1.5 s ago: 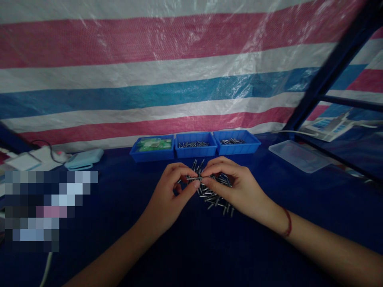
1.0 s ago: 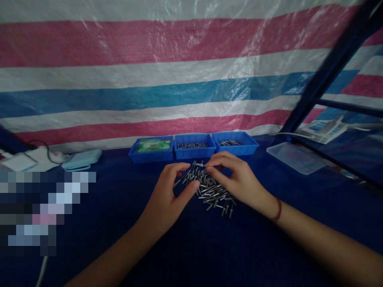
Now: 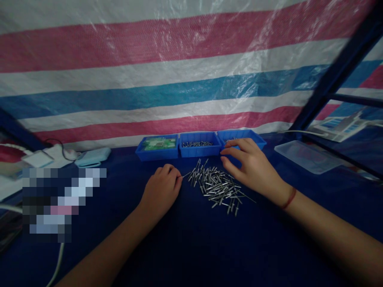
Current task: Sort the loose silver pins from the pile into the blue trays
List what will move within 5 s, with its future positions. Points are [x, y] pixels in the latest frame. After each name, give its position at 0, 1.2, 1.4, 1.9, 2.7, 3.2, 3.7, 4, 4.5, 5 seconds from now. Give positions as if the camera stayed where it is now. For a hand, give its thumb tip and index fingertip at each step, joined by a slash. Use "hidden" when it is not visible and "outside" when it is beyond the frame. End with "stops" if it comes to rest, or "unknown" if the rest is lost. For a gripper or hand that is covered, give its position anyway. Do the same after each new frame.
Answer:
silver pin: [185, 175] [206, 178] [204, 179] [202, 179] [248, 138] hidden hidden hidden hidden hidden
left hand: [180, 177]/[179, 178] [204, 183]/[209, 184] [203, 183]/[206, 181] [201, 181]/[203, 178] [197, 179]/[199, 174] [194, 183]/[189, 181] [191, 180]/[191, 180] [192, 181]/[190, 182] [197, 178]/[200, 182] [203, 182]/[206, 181]
right hand: [223, 158]/[220, 155] [210, 179]/[206, 178] [211, 179]/[207, 177] [210, 180]/[204, 179] [250, 135]/[248, 135] [227, 153]/[224, 154] [219, 163]/[215, 165] [216, 168]/[212, 170] [209, 176]/[205, 174] [207, 179]/[204, 178]

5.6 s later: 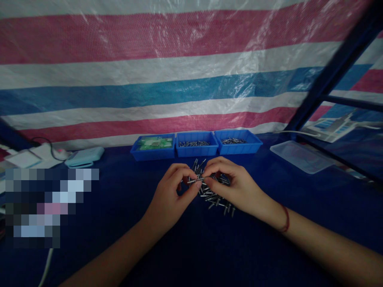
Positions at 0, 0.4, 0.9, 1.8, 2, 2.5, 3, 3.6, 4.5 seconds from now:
silver pin: [197, 180] [202, 171] hidden hidden hidden hidden hidden hidden hidden
silver pin: hidden hidden hidden [197, 179] [198, 179] [200, 180] [196, 180] [239, 138] hidden
left hand: [197, 182]/[198, 182] [198, 182]/[196, 174] [186, 182]/[187, 173] [195, 179]/[199, 185] [196, 179]/[200, 184] [201, 184]/[204, 185] [197, 182]/[197, 182] [190, 175]/[191, 172] [193, 187]/[195, 188]
right hand: [207, 180]/[203, 178] [210, 170]/[204, 172] [238, 140]/[237, 136] [203, 181]/[199, 178] [205, 180]/[200, 180] [205, 180]/[200, 179] [203, 182]/[199, 182] [239, 137]/[238, 136] [209, 177]/[203, 175]

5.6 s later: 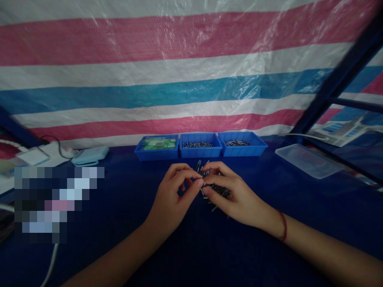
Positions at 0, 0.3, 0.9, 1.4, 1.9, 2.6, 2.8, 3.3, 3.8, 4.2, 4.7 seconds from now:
silver pin: [203, 183] [203, 183] [204, 175] [241, 140] hidden hidden hidden hidden hidden hidden hidden
left hand: [198, 181]/[202, 180] [197, 181]/[201, 178] [195, 178]/[200, 176] [195, 180]/[197, 168] [190, 177]/[189, 176] [200, 182]/[199, 176] [200, 181]/[201, 181] [197, 180]/[198, 183] [199, 182]/[201, 182] [203, 184]/[207, 193] [198, 188]/[197, 182]
right hand: [205, 190]/[199, 189] [205, 191]/[200, 193] [210, 179]/[205, 176] [245, 141]/[241, 144] [239, 145]/[237, 142] [207, 179]/[205, 187] [204, 184]/[205, 196] [202, 189]/[200, 195] [209, 182]/[207, 177] [210, 186]/[209, 183] [246, 137]/[247, 133]

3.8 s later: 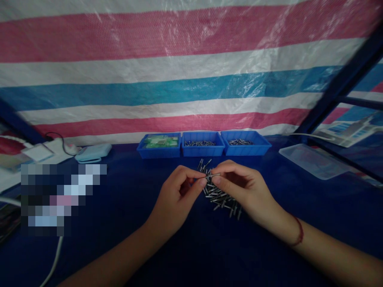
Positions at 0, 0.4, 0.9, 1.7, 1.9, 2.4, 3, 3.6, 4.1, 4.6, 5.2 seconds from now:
left hand: [203, 181]/[205, 181] [207, 182]/[210, 192] [201, 187]/[200, 181] [198, 182]/[199, 183] [200, 181]/[202, 181] [204, 180]/[205, 180] [203, 181]/[205, 182] [202, 180]/[207, 180] [202, 181]/[206, 180] [203, 183]/[209, 183] [214, 205]/[217, 197]
right hand: [213, 181]/[211, 176] [214, 184]/[213, 181] [250, 136]/[251, 131] [211, 184]/[205, 181] [209, 185]/[206, 185] [207, 183]/[205, 189] [207, 187]/[204, 193] [209, 184]/[206, 185] [214, 179]/[213, 179] [218, 180]/[217, 185] [249, 141]/[249, 136]

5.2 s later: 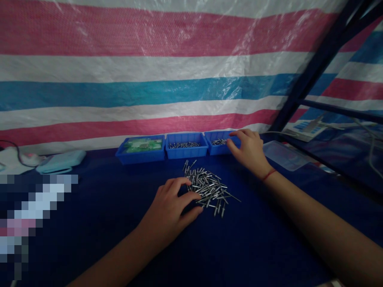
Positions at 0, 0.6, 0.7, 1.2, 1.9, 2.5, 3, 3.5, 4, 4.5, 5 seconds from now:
silver pin: hidden hidden hidden [192, 189] [193, 187] [193, 187] [192, 179] hidden hidden hidden hidden
left hand: [198, 206]/[201, 198] [194, 201]/[196, 202] [191, 197]/[194, 199] [186, 187]/[189, 187] [188, 187]/[190, 186] [187, 188]/[192, 187] [185, 184]/[189, 184] [198, 203]/[197, 191] [194, 201]/[194, 197] [191, 193]/[193, 193] [187, 186]/[190, 185]
right hand: [228, 141]/[229, 137] [208, 163]/[206, 165] [209, 166]/[205, 168] [195, 193]/[192, 196] [194, 193]/[191, 200] [194, 191]/[192, 194] [196, 181]/[196, 184] [226, 140]/[228, 136] [210, 160]/[208, 161] [205, 177]/[201, 179] [197, 182]/[195, 183]

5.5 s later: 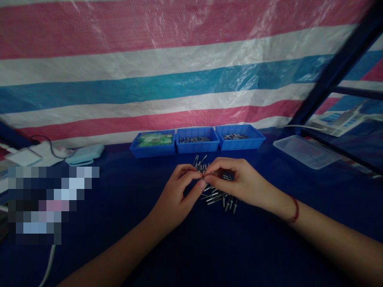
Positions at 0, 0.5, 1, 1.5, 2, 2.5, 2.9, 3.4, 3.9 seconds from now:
left hand: [203, 181]/[207, 180] [202, 181]/[205, 180] [199, 180]/[200, 175] [207, 198]/[209, 198] [208, 198]/[209, 196] [206, 198]/[205, 194] [202, 187]/[203, 187] [202, 180]/[207, 181] [203, 183]/[207, 184]
right hand: [205, 179]/[204, 180] [205, 177]/[203, 177] [204, 178]/[201, 181] [237, 136]/[237, 131] [222, 152]/[219, 152] [217, 163]/[214, 166] [217, 170]/[210, 173] [205, 179]/[203, 181] [205, 179]/[203, 181]

